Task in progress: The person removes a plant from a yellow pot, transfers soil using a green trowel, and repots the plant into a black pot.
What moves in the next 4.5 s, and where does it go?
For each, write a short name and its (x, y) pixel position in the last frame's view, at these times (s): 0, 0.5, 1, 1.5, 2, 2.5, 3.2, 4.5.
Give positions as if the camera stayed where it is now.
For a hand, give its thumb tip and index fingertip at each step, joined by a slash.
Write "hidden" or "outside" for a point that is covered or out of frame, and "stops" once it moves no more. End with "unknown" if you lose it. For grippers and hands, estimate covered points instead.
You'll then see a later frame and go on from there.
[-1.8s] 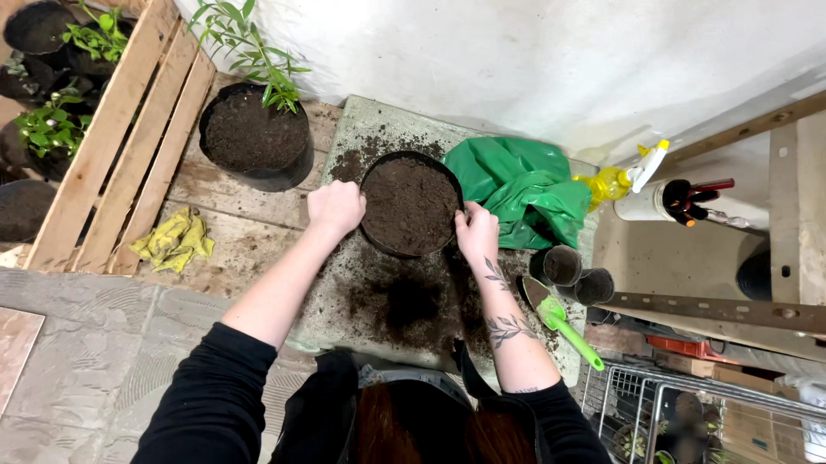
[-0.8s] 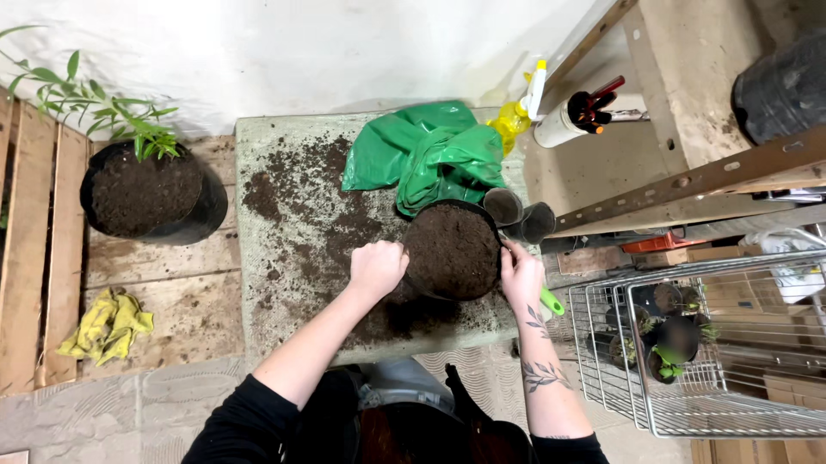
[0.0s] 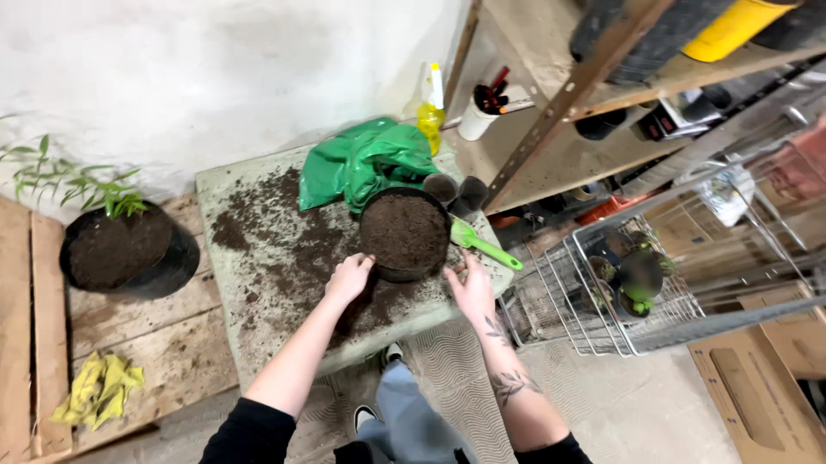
yellow pot: hidden (723, 18) (723, 18) (723, 18) (721, 17) (712, 15) (802, 82) (304, 268)
small plant with root ball: hidden hidden outside outside outside outside outside (289, 256)
left hand: (373, 253)/(371, 262) (362, 252)/(352, 251) (488, 294)/(485, 278) (680, 178)/(657, 148) (757, 10)/outside (745, 22)/outside outside/(800, 14) (310, 302)/(256, 249)
right hand: (446, 270)/(459, 249) (557, 309)/(553, 298) (708, 320)/(701, 310) (738, 192)/(747, 165) (751, 21)/outside (717, 33)/outside (785, 115)/outside (307, 309)/(326, 236)

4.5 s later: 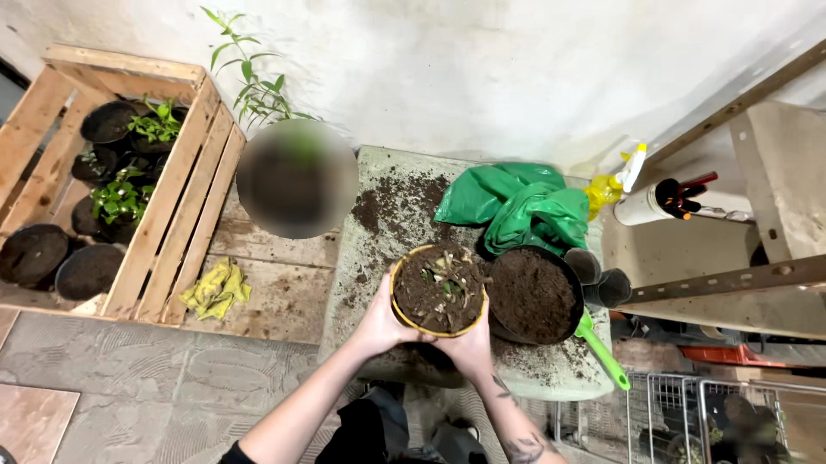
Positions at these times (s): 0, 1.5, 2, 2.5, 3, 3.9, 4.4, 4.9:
black pot of soil: (533, 295) (533, 295) (529, 294) (520, 296) (487, 304) stops
yellow pot: (438, 295) (417, 225) stops
small plant with root ball: (439, 286) (418, 218) stops
green trowel: (591, 335) (591, 335) (591, 335) (591, 335) (591, 335) (591, 335) (579, 316) (581, 308)
left hand: (438, 338)/(406, 257) (415, 274)/(379, 251) (489, 284)/(476, 288) (473, 286)/(466, 291) (442, 294)/(433, 299) (482, 340)/(479, 319) (477, 333)/(486, 299) (447, 302)/(448, 288)
right hand: (422, 334)/(469, 275) (476, 276)/(502, 229) (569, 306)/(582, 294) (566, 301)/(564, 293) (531, 315)/(529, 295) (528, 312)/(527, 302) (575, 321)/(580, 309) (576, 301)/(583, 285)

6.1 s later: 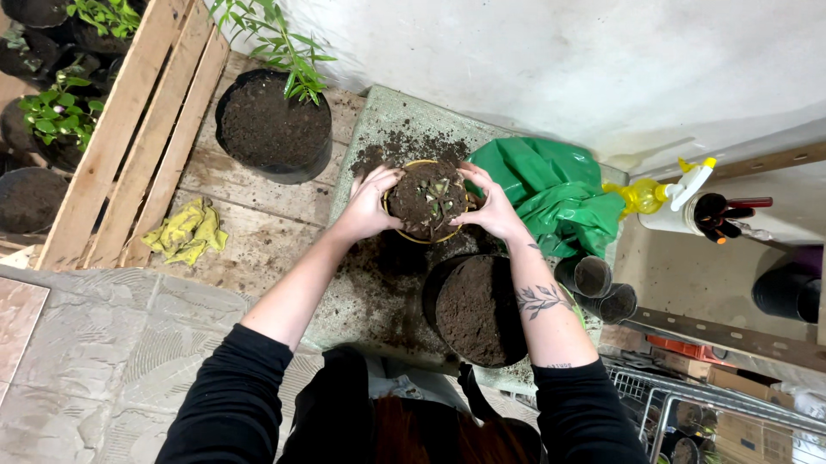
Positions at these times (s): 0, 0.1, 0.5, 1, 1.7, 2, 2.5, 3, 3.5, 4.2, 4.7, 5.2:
black pot of soil: (478, 309) (478, 309) (478, 309) (478, 309) (478, 309) (484, 303) (481, 302) (484, 304) (469, 307) (500, 325) (469, 311) (466, 313)
small plant with root ball: (429, 198) (431, 197) (478, 191) (631, 338) (564, 355) (562, 338) (561, 330) (555, 329) (558, 331) (542, 327) stops
green trowel: hidden hidden hidden (686, 384) (686, 384) (686, 384) (686, 384) (686, 384) (686, 384) (606, 336) (665, 374) (521, 351)
left hand: (401, 230)/(405, 177) (404, 228)/(407, 176) (441, 224)/(451, 157) (571, 348)/(607, 299) (528, 348)/(556, 319) (520, 327)/(544, 301) (519, 324)/(529, 289) (517, 322)/(514, 288) (503, 325)/(496, 284) (478, 292)/(473, 270) (426, 291)/(413, 266) (435, 282)/(429, 260)
right hand: (450, 226)/(456, 169) (454, 226)/(459, 169) (495, 230)/(520, 156) (632, 381)/(669, 317) (546, 380)/(582, 352) (553, 366)/(588, 336) (557, 356)/(589, 326) (556, 353)/(579, 332) (555, 353)/(577, 332) (576, 358)/(585, 346) (664, 408)/(666, 389) (538, 339)/(543, 335)

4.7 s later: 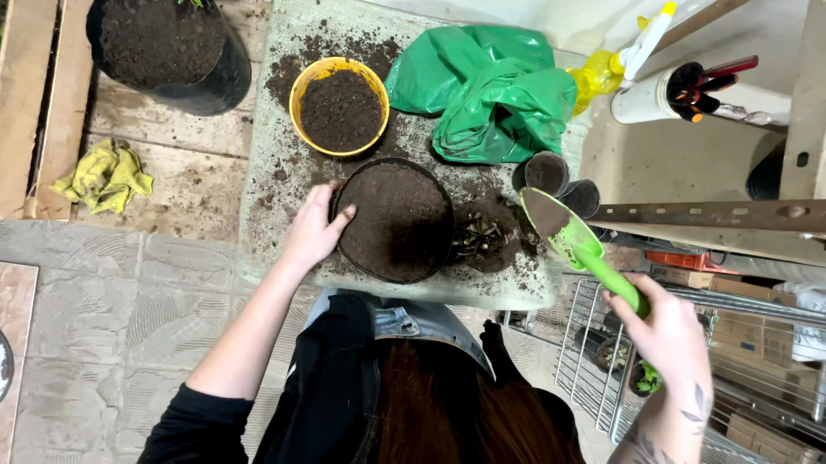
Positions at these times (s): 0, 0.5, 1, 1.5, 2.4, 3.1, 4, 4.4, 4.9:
black pot of soil: (394, 220) (385, 220) (376, 216) (374, 216) (365, 221) (365, 221) (385, 221) (394, 221) (396, 221)
yellow pot: (339, 108) (339, 108) (339, 108) (339, 108) (338, 130) stops
green trowel: (578, 247) (351, 214) (339, 211) (345, 228) (285, 156) (263, 135) (336, 240) (336, 252) (336, 267)
left hand: (352, 207)/(339, 183) (356, 194)/(356, 174) (353, 194)/(356, 172) (354, 193)/(355, 170) (310, 144)/(313, 139) (309, 208)/(299, 167) (357, 271)/(355, 168) (356, 270)/(355, 170) (348, 268)/(345, 177)
right hand: (611, 300)/(618, 282) (460, 236)/(469, 234) (436, 258)/(446, 244) (443, 278)/(446, 257) (451, 221)/(453, 195) (436, 197)/(451, 161) (425, 275)/(431, 258) (431, 280)/(433, 261) (454, 295)/(456, 275)

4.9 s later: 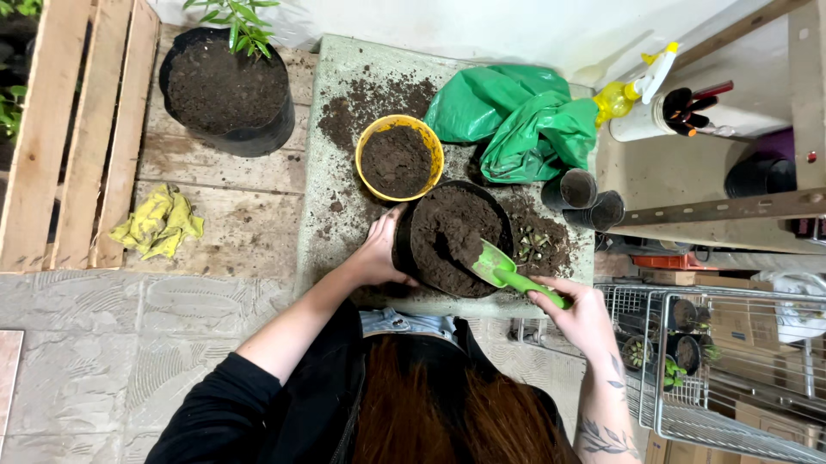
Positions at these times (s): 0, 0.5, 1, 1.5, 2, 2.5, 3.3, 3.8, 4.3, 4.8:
green trowel: (498, 269) (486, 181) (431, 155) (440, 161) (552, 217) (512, 194) (509, 197) (488, 211) (506, 213) (474, 150)
left hand: (418, 287)/(405, 203) (370, 280)/(355, 237) (354, 278)/(332, 243) (371, 272)/(358, 239) (398, 239)/(387, 223) (441, 245)/(403, 215) (431, 255)/(405, 218) (437, 254)/(406, 217) (432, 254)/(398, 228) (404, 254)/(378, 232)
right hand: (532, 300)/(530, 281) (522, 196)/(521, 181) (469, 201)/(458, 179) (464, 204)/(461, 183) (582, 251)/(583, 236) (531, 208)/(535, 195) (540, 188)/(530, 176) (517, 202)/(506, 192) (551, 206)/(540, 193) (515, 158)/(511, 142)

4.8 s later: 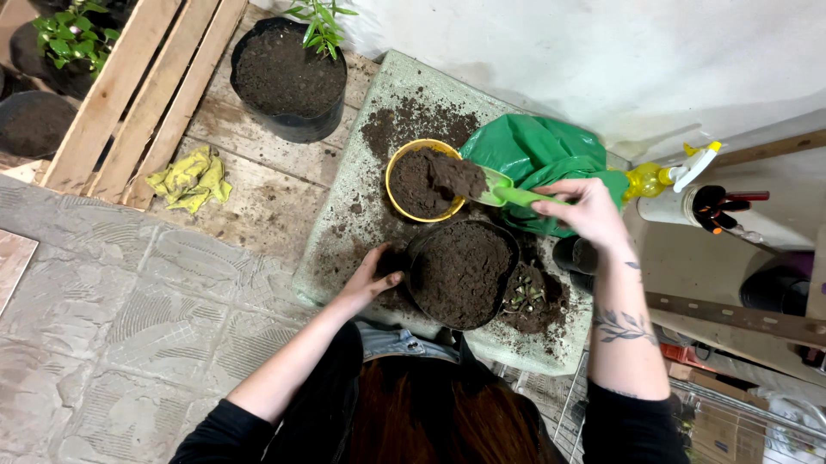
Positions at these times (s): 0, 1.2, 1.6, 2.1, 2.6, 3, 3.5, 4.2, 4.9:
green trowel: (498, 191) (466, 204) (525, 236) (496, 253) (492, 260) (498, 265) (522, 233) (471, 196) (450, 219)
left hand: (406, 270)/(388, 242) (367, 263)/(364, 235) (388, 260)/(385, 232) (440, 239)/(434, 225) (426, 236)/(429, 224) (425, 236)/(430, 225) (427, 240)/(424, 227) (365, 244)/(374, 232) (360, 247)/(370, 238)
right hand: (535, 209)/(535, 193) (477, 243)/(478, 229) (554, 274)/(553, 258) (516, 263)/(518, 253) (529, 271)/(525, 254) (537, 272)/(532, 254) (575, 255)/(575, 234) (482, 248)/(481, 231) (468, 263)/(464, 251)

